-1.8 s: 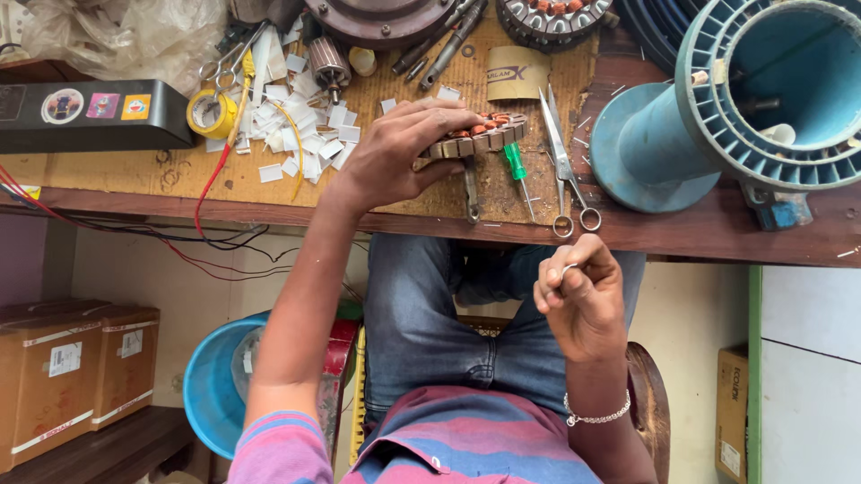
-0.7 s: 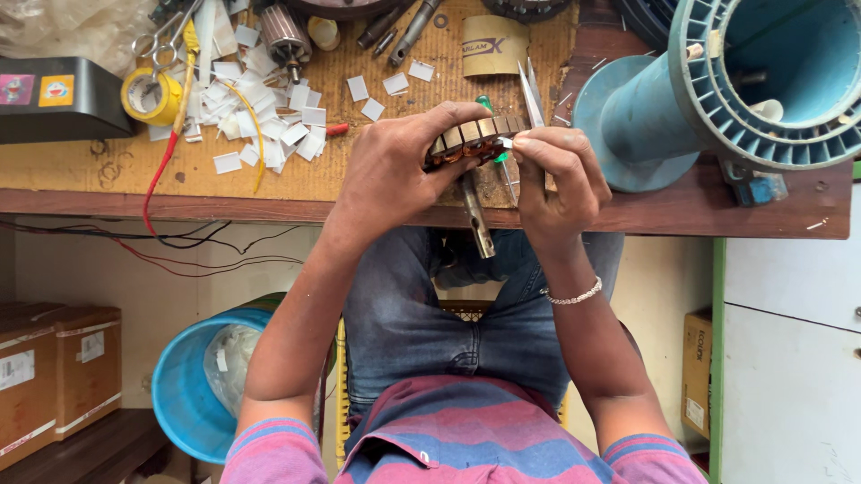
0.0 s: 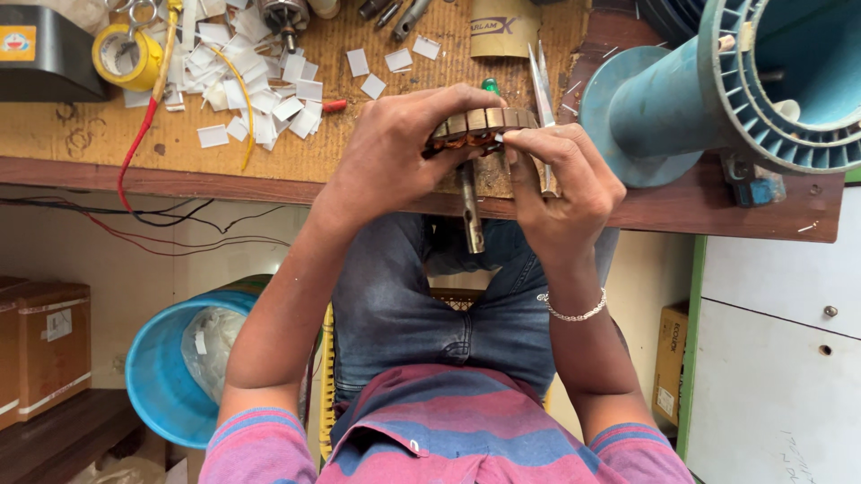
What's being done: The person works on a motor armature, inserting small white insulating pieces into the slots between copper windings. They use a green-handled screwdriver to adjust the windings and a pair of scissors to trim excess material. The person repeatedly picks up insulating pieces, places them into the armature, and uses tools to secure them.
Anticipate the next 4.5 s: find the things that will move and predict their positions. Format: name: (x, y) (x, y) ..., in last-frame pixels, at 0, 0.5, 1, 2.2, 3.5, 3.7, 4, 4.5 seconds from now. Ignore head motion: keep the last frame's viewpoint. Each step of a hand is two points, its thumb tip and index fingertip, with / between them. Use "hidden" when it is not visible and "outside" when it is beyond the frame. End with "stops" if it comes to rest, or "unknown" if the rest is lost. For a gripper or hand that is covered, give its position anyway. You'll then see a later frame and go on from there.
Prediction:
round motor armature with copper windings and shaft: (474, 130) (471, 136) (479, 129) (499, 125) (474, 118) (459, 119) (461, 115) (464, 137)
small white insulating piece: (499, 137) (485, 147) (493, 140) (504, 135) hidden hidden hidden hidden
left hand: (480, 149)/(496, 99) (475, 154)/(495, 105) (476, 149)/(477, 116) (492, 152)/(466, 130) (464, 148)/(465, 112) (454, 150)/(464, 96) (462, 139)/(470, 84) (433, 143)/(470, 102)
right hand: (512, 144)/(517, 135) (500, 153)/(506, 146) (503, 146)/(512, 138) (513, 148)/(509, 134) (483, 150)/(475, 133) (474, 145)/(460, 137) (479, 135)/(482, 129) (461, 154)/(488, 110)

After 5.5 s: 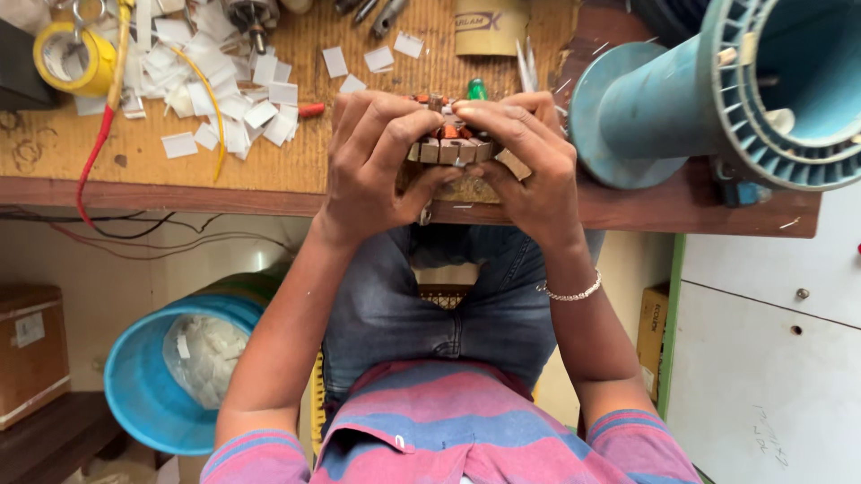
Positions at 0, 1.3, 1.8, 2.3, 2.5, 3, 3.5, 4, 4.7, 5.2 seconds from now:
round motor armature with copper windings and shaft: (451, 137) (440, 129) (434, 127) (437, 130) (441, 133) (440, 129) (446, 121) (460, 138) (447, 136) (448, 141)
left hand: (463, 169)/(431, 121) (455, 156)/(425, 120) (453, 155)/(419, 122) (457, 165)/(434, 122) (430, 171)/(441, 127) (424, 169)/(448, 131) (442, 163)/(457, 123) (438, 181)/(457, 114) (463, 192)/(449, 154) (453, 198)/(451, 164)
right hand: (459, 166)/(469, 109) (453, 149)/(467, 108) (458, 140)/(467, 127) (455, 149)/(471, 123) (456, 156)/(468, 127) (456, 157)/(471, 123) (485, 152)/(505, 122) (496, 175)/(483, 165) (486, 187)/(480, 178) (473, 180)/(456, 161)

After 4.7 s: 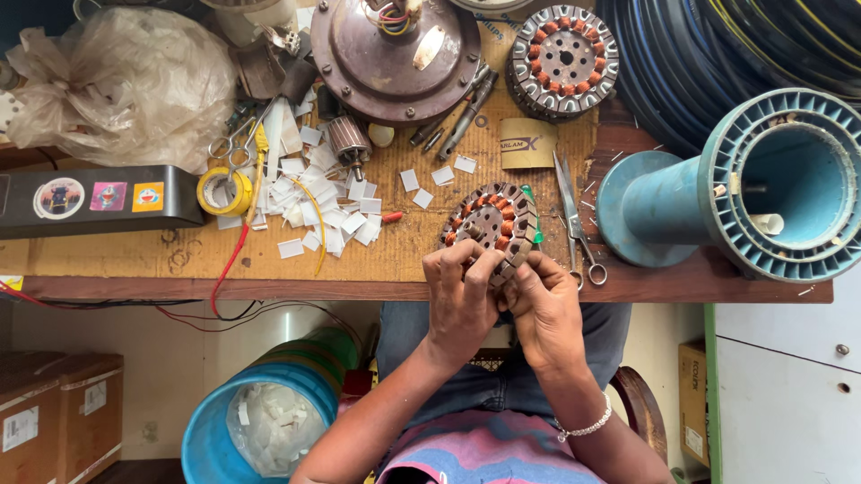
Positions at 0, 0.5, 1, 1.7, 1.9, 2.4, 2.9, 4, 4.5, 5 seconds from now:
round motor armature with copper windings and shaft: (491, 230) (493, 235) (485, 247) (485, 242) (485, 243) (483, 250) (480, 248) (467, 199) (469, 196) (474, 190)
small white insulating piece: hidden hidden hidden hidden hidden hidden (522, 307) (533, 257) (492, 225) (496, 225)
left hand: (506, 275)/(499, 250) (498, 279)/(499, 256) (491, 288)/(490, 281) (497, 295)/(493, 280) (496, 297)/(491, 278) (485, 290)/(489, 276) (479, 281)/(464, 261) (459, 214)/(448, 185) (467, 207)/(468, 168) (483, 207)/(479, 152)
right hand: (524, 268)/(517, 260) (516, 266)/(500, 249) (512, 292)/(503, 284) (509, 282)/(496, 271) (508, 283)/(496, 273) (509, 280)/(499, 276) (534, 303)/(530, 304) (532, 253)/(539, 244) (492, 219)/(499, 216) (497, 221)/(504, 214)

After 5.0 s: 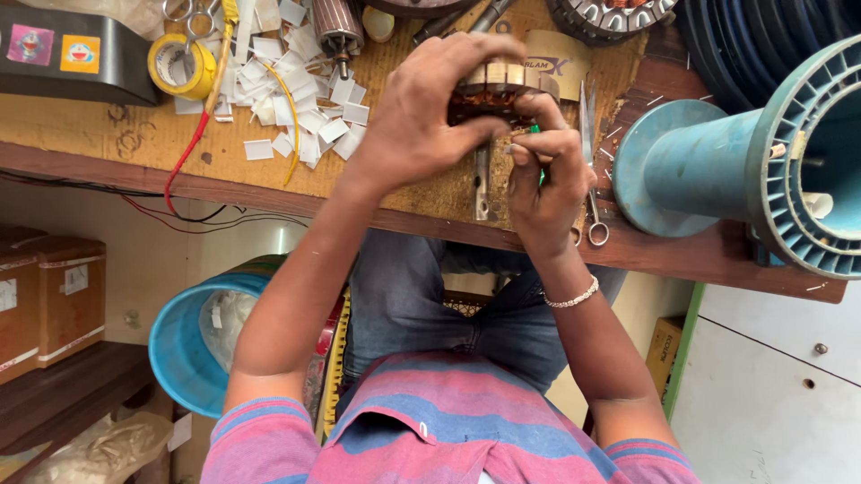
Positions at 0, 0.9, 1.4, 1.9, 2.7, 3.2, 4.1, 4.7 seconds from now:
round motor armature with copper windings and shaft: (495, 94) (506, 85) (515, 85) (521, 89) (531, 91) (529, 93) (522, 98) (517, 111)
small white insulating piece: (513, 147) (573, 164) (533, 97) (543, 108) (545, 102) (534, 105) hidden hidden
left hand: (502, 120)/(511, 41) (496, 109)/(481, 72) (513, 109)/(501, 73) (518, 114)/(503, 81) (528, 117)/(498, 89) (522, 116)/(491, 89) (509, 125)/(481, 97) (489, 130)/(483, 102)
right hand: (514, 141)/(524, 135) (586, 156)/(590, 150) (545, 98)/(557, 87) (543, 106)/(563, 103) (545, 105)/(562, 102) (540, 111)/(542, 107) (531, 114)/(522, 108) (532, 128)/(518, 125)

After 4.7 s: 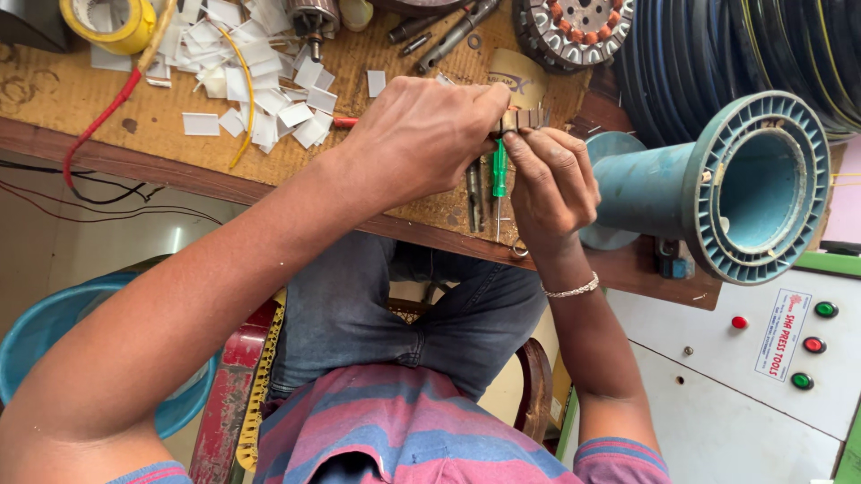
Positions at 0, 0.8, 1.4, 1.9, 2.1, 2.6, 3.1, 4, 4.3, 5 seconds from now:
round motor armature with copper windings and shaft: (509, 122) (482, 156) (474, 163) (474, 161) (473, 162) (479, 156) (505, 160) (501, 159) (494, 158) (501, 157)
left hand: (480, 138)/(479, 110) (475, 205)/(481, 150) (481, 190)/(485, 165) (476, 189)/(481, 164) (475, 190)/(476, 165) (491, 189)/(476, 161) (502, 187)/(505, 152) (490, 178)/(503, 159) (483, 181)/(498, 160) (490, 178)/(504, 162)
right hand: (519, 140)/(512, 135) (489, 197)/(505, 154) (490, 190)/(504, 171) (492, 184)/(504, 167) (493, 188)/(503, 166) (494, 189)/(506, 159) (516, 194)/(535, 149) (517, 193)/(529, 140) (519, 190)/(527, 140) (506, 189)/(533, 136)

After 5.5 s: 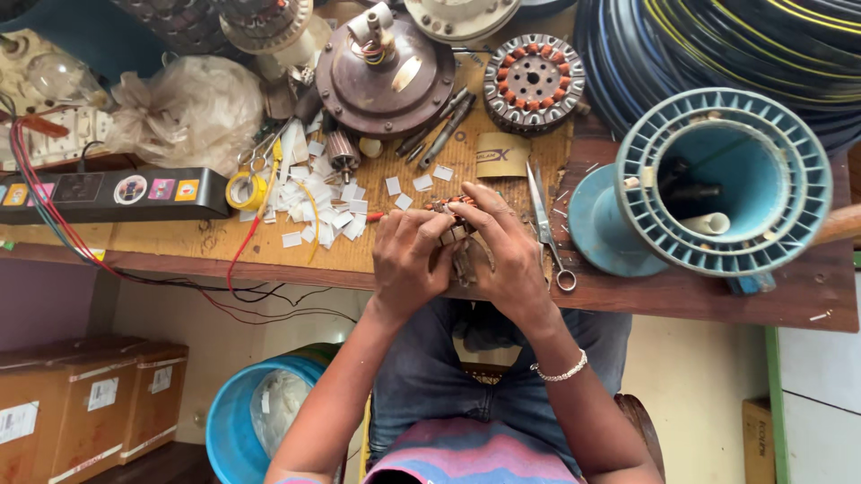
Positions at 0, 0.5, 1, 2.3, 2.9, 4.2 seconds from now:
round motor armature with copper windings and shaft: (449, 221) (453, 219) (455, 223) (466, 218) (458, 232) (468, 235)
left hand: (455, 236)/(449, 211) (438, 260)/(434, 231) (436, 241)/(445, 200) (440, 233)/(437, 204) (429, 258)/(423, 219) (412, 187)/(412, 195)
right hand: (473, 242)/(455, 201) (483, 239)/(477, 203) (483, 242)/(478, 206) (492, 223)/(490, 194) (497, 225)/(480, 199) (504, 228)/(492, 208)

